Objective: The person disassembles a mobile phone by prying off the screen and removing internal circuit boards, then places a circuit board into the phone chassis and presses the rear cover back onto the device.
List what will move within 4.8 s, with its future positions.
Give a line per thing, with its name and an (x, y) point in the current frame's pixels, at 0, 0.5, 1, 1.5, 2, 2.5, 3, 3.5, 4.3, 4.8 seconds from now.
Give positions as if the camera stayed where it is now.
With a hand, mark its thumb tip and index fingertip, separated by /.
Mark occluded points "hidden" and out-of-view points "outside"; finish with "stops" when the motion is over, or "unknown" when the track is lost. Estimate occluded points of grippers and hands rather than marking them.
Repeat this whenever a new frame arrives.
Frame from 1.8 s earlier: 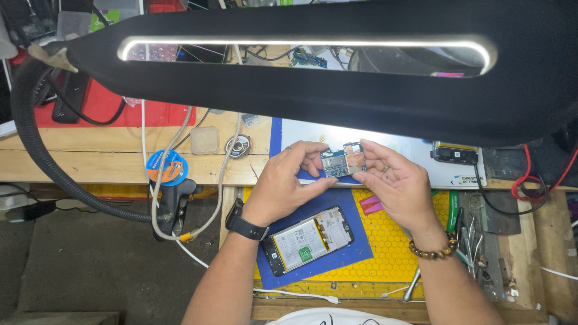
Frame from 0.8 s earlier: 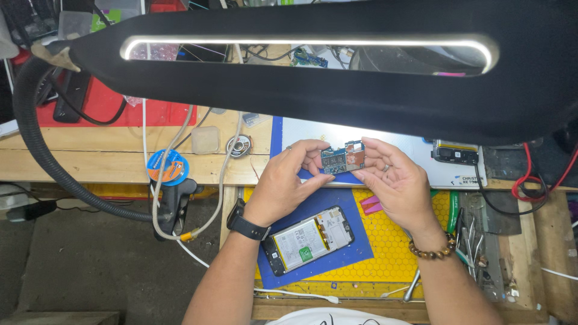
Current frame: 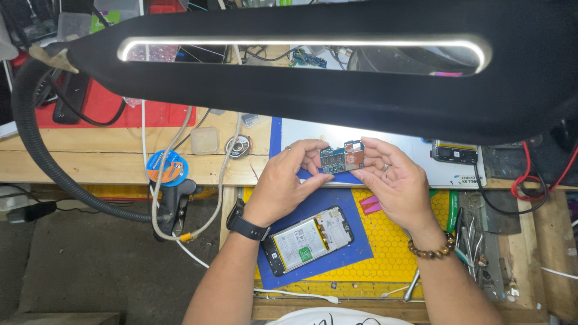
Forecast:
left hand: (330, 180)/(325, 145) (330, 179)/(327, 142) (330, 177)/(328, 140) (329, 175)/(328, 140) (330, 175)/(328, 140) (327, 168)/(326, 154) (327, 166)/(329, 153) (327, 166)/(327, 132) (327, 163)/(328, 135) (329, 168)/(331, 155)
right hand: (358, 175)/(361, 141) (359, 175)/(362, 140) (359, 175)/(363, 138) (359, 174)/(363, 138) (359, 174)/(362, 140) (369, 161)/(360, 164) (367, 163)/(359, 166) (365, 165)/(357, 169) (360, 166)/(359, 160) (367, 160)/(364, 145)

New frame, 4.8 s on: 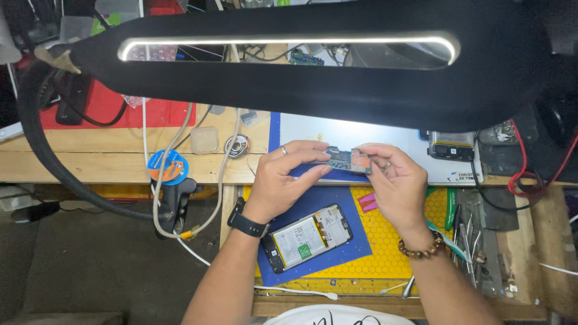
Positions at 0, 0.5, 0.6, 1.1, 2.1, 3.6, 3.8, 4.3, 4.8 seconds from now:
blue circuit board with silver and copper shields: (348, 161) (344, 135) (342, 130) (346, 128) (354, 123) (351, 115) (350, 113) (347, 110) (345, 111)
left hand: (326, 170)/(327, 157) (330, 159)/(331, 140) (334, 148)/(333, 128) (341, 141)/(336, 127) (341, 134)/(339, 124) (341, 127)/(342, 110) (340, 126)/(341, 109) (337, 122)/(338, 105) (336, 122)/(336, 107)
right hand: (364, 163)/(361, 148) (368, 163)/(369, 132) (370, 161)/(373, 131) (369, 163)/(370, 142) (369, 159)/(373, 142) (363, 159)/(368, 142) stops

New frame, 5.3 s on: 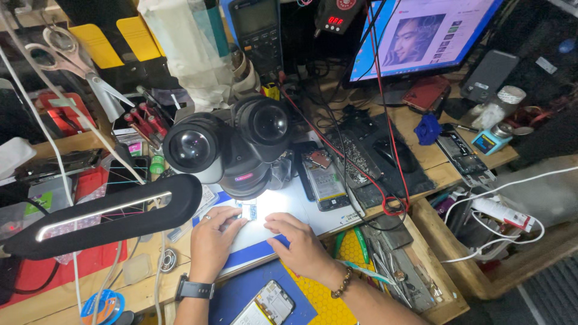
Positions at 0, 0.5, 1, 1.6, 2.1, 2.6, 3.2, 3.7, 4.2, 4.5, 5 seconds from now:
blue circuit board with silver and copper shields: (247, 209) (246, 210) (246, 209) (245, 210) (245, 210) (245, 209) (234, 201) (222, 215) (195, 277) (192, 320) (200, 310)
left hand: (243, 222)/(239, 212) (242, 223)/(238, 212) (241, 223)/(239, 214) (239, 222)/(237, 212) (238, 223)/(236, 213) (237, 222)/(236, 215) (252, 211)/(239, 200) (244, 215)/(226, 207) (228, 290)/(213, 260) outside/(219, 303) outside/(218, 304)
right hand: (270, 241)/(267, 227) (270, 240)/(267, 226) (270, 240)/(267, 226) (269, 239)/(266, 225) (269, 240)/(266, 227) (269, 239)/(266, 225) (271, 233)/(268, 217) (258, 242)/(254, 228) (257, 250)/(251, 236) stops

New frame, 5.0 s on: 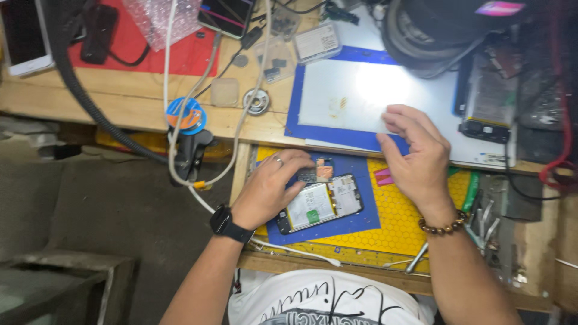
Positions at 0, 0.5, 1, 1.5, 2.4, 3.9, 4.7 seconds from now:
blue circuit board with silver and copper shields: (315, 172) (327, 166) (316, 165) stops
blue circuit board with large copper shield: (504, 60) (504, 60) (505, 62) (514, 72) (377, 144) (404, 166) (440, 146)
open phone chassis with yellow-edged battery: (491, 93) (491, 93) (491, 93) (491, 93) (495, 93) (369, 175) (370, 173)
left hand: (301, 185)/(309, 165) (310, 182)/(313, 160) (306, 185)/(313, 165) (330, 184)/(334, 162) (371, 147)/(377, 139) (372, 168)/(383, 156) (380, 167)/(374, 135)
right hand: (380, 135)/(385, 115) (410, 153)/(412, 136) (512, 73)/(531, 52) (506, 75)/(530, 56) (468, 108)/(530, 89) (415, 170)/(406, 144) (457, 149)/(463, 137)

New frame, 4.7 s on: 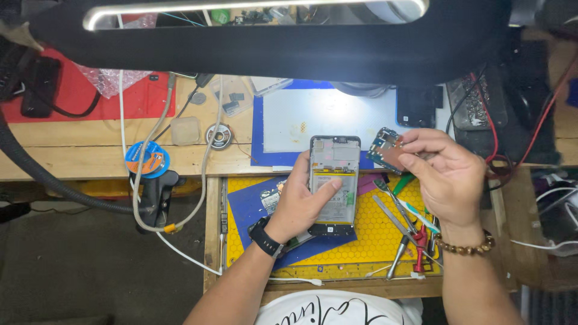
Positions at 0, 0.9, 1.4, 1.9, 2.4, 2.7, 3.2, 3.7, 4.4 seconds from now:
blue circuit board with large copper shield: (390, 151) (341, 156) (342, 157) (338, 161) stops
left hand: (338, 182)/(328, 151) (342, 187)/(333, 151) (339, 184)/(331, 152) (316, 166)/(328, 158) (318, 166)/(328, 160) (317, 166)/(327, 161) (316, 166)/(326, 160) (323, 169)/(328, 161) (329, 173)/(327, 160)
right hand: (403, 156)/(406, 145) (356, 150)/(359, 141) (354, 156)/(358, 142) (352, 157)/(361, 145) (353, 159)/(363, 145) (355, 159)/(366, 144) (356, 159)/(364, 141) (347, 166)/(350, 147) (347, 165)/(348, 147)

